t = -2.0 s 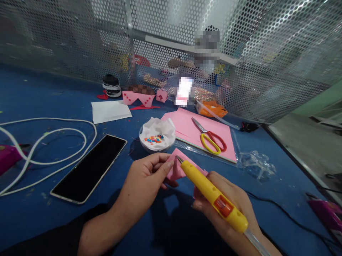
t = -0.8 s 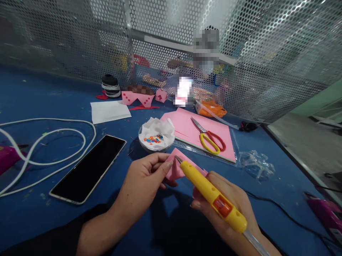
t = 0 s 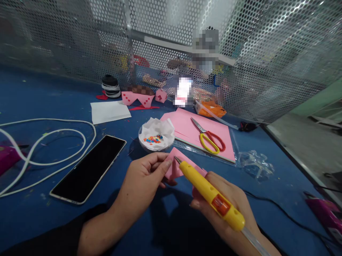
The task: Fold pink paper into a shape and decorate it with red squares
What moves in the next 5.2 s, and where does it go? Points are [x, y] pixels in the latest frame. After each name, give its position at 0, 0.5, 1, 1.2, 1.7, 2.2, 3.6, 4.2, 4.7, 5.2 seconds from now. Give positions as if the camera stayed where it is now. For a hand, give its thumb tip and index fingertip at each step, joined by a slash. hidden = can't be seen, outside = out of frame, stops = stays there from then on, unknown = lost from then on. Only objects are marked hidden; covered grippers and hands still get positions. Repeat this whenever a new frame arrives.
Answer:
yellow hot glue gun: [213, 196] [217, 194] [246, 179] [272, 158] [257, 155] hidden [261, 158] stops
folded pink paper glasses: [183, 160] [182, 161] [190, 169] [193, 170] [190, 175] [185, 185] stops
left hand: [177, 158]/[179, 161] [177, 159]/[179, 160] [176, 158]/[176, 158] [178, 159]/[175, 159] [172, 164]/[172, 163] [164, 172]/[169, 174] [162, 175]/[172, 176] [162, 175]/[171, 175] [162, 173]/[171, 174] [161, 171]/[170, 172]
right hand: [189, 198]/[200, 201] [193, 195]/[200, 199] [230, 180]/[218, 187] [257, 153]/[247, 161] [253, 160]/[263, 167] [213, 142]/[208, 140] [158, 136]/[157, 140] [157, 135]/[153, 138] [156, 134]/[154, 137] [152, 129]/[152, 131]

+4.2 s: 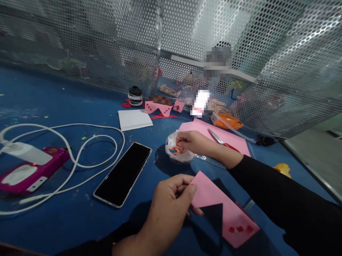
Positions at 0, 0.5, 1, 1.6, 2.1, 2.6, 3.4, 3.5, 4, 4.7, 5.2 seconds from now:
folded pink paper glasses: [221, 201] [221, 200] [220, 198] [219, 182] [220, 182] [218, 181] [208, 173] [208, 173] [206, 173] [207, 173] [214, 183]
small red square: hidden hidden [181, 139] [228, 178] [223, 176] [220, 176] [214, 185] [213, 185] [211, 187] [209, 186] [215, 179]
left hand: [198, 185]/[204, 186] [198, 184]/[204, 185] [197, 182]/[203, 183] [208, 176]/[201, 171] [211, 181]/[198, 169] [209, 186]/[208, 184] [212, 187]/[211, 185] [212, 188]/[211, 187] [211, 190]/[209, 189] [211, 189]/[209, 189] [214, 196]/[213, 198]
right hand: [182, 144]/[178, 146] [181, 143]/[179, 146] [182, 139]/[182, 141] [231, 178]/[230, 182] [226, 177]/[224, 182] [224, 176]/[222, 182] [222, 183]/[219, 190] [220, 184]/[218, 191] [217, 185]/[216, 192] [213, 184]/[213, 188] [219, 178]/[218, 182]

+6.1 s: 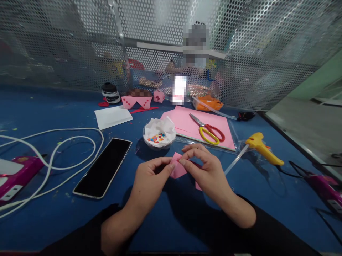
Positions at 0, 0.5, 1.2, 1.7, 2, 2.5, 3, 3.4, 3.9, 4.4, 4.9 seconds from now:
yellow hot glue gun: [261, 146] [261, 146] [261, 146] [261, 146] [261, 146] [261, 146] [261, 146] [261, 146] [261, 146] [257, 142] [279, 131]
folded pink paper glasses: [179, 167] [177, 169] [180, 167] [180, 169] [180, 169] [180, 170] [179, 171] [180, 172] [186, 163] [191, 158] [190, 156]
small red square: hidden hidden [176, 160] [175, 161] [175, 162] [174, 163] [175, 161] [176, 158] [176, 156] [170, 150] [169, 149]
left hand: [177, 163]/[179, 158] [178, 163]/[180, 159] [177, 161]/[179, 161] [179, 165]/[178, 165] [179, 168]/[178, 163] [178, 165]/[177, 164] [177, 161]/[177, 163] [178, 160]/[177, 164] [180, 166]/[179, 167] [177, 160]/[175, 163] [176, 157]/[173, 162]
right hand: [182, 159]/[182, 163] [180, 159]/[182, 163] [184, 159]/[183, 155] [183, 161]/[183, 159] [183, 161]/[183, 160] [182, 162]/[182, 161] [183, 162]/[182, 162] [182, 162]/[182, 161] [193, 151]/[192, 148] [261, 152]/[260, 150] [266, 140]/[266, 141]

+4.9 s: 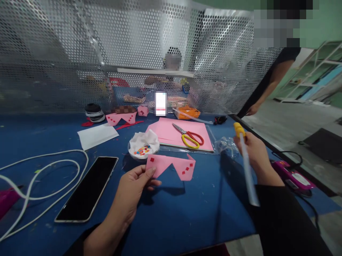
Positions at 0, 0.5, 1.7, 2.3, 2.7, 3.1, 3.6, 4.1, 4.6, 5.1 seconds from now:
yellow hot glue gun: [240, 132] [200, 165] [183, 184] [183, 184] [184, 184] [184, 183] [185, 183] [186, 184] [190, 178] [230, 141]
right hand: [233, 139]/[235, 141] [194, 171]/[188, 170] [177, 188]/[179, 189] [177, 188]/[181, 190] [178, 188]/[179, 189] [177, 187]/[181, 190] [177, 188]/[181, 189] [179, 187]/[183, 190] [184, 185]/[182, 186] [222, 145]/[220, 144]

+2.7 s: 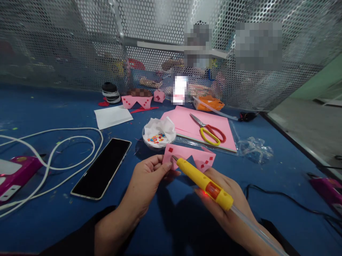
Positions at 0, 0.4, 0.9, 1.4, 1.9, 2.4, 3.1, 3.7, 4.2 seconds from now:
yellow hot glue gun: [206, 184] [206, 184] [206, 184] [207, 184] [213, 179] [272, 142] [256, 142] [258, 144] [260, 145]
folded pink paper glasses: [190, 154] [190, 153] [190, 154] [190, 154] [189, 153] [191, 155] [192, 158] [194, 167] [197, 171]
small red square: [170, 149] [170, 150] [171, 149] [170, 149] [169, 149] [170, 149] [171, 152] [173, 159] [176, 164]
left hand: [177, 162]/[177, 163] [177, 162]/[177, 163] [177, 162]/[177, 164] [176, 161]/[177, 162] [176, 161]/[176, 162] [178, 161]/[175, 161] [177, 165]/[177, 167] [176, 171]/[176, 175] [179, 175]/[180, 179]
right hand: [197, 187]/[197, 188] [197, 186]/[200, 190] [197, 187]/[200, 189] [199, 187]/[202, 190] [205, 186]/[202, 186] [258, 146]/[252, 145] [259, 145]/[261, 151] unknown

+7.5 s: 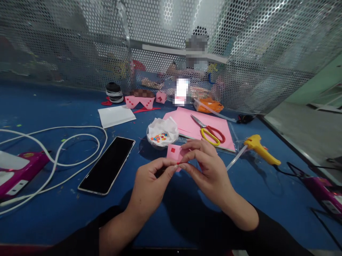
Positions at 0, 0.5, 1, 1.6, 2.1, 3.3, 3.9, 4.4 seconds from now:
folded pink paper glasses: [176, 154] [181, 155] [181, 162] [179, 164] [179, 165] [184, 170] [184, 171] [185, 167]
small red square: [173, 150] [174, 151] [179, 156] [178, 156] [177, 158] [176, 161] [176, 162] [177, 158]
small red square: [178, 166] [185, 162] [185, 161] [180, 162] [179, 163] [177, 166] [177, 168] [178, 164]
left hand: [178, 165]/[182, 165] [180, 168]/[185, 168] [179, 166]/[174, 161] [179, 165]/[181, 163] [181, 166]/[182, 166] [181, 167]/[181, 167] stops
right hand: [181, 162]/[183, 163] [187, 160]/[188, 164] [188, 159]/[190, 164] [183, 161]/[184, 166] [183, 160]/[184, 164] [192, 159]/[187, 155] [192, 159]/[188, 158] [193, 156]/[188, 153]

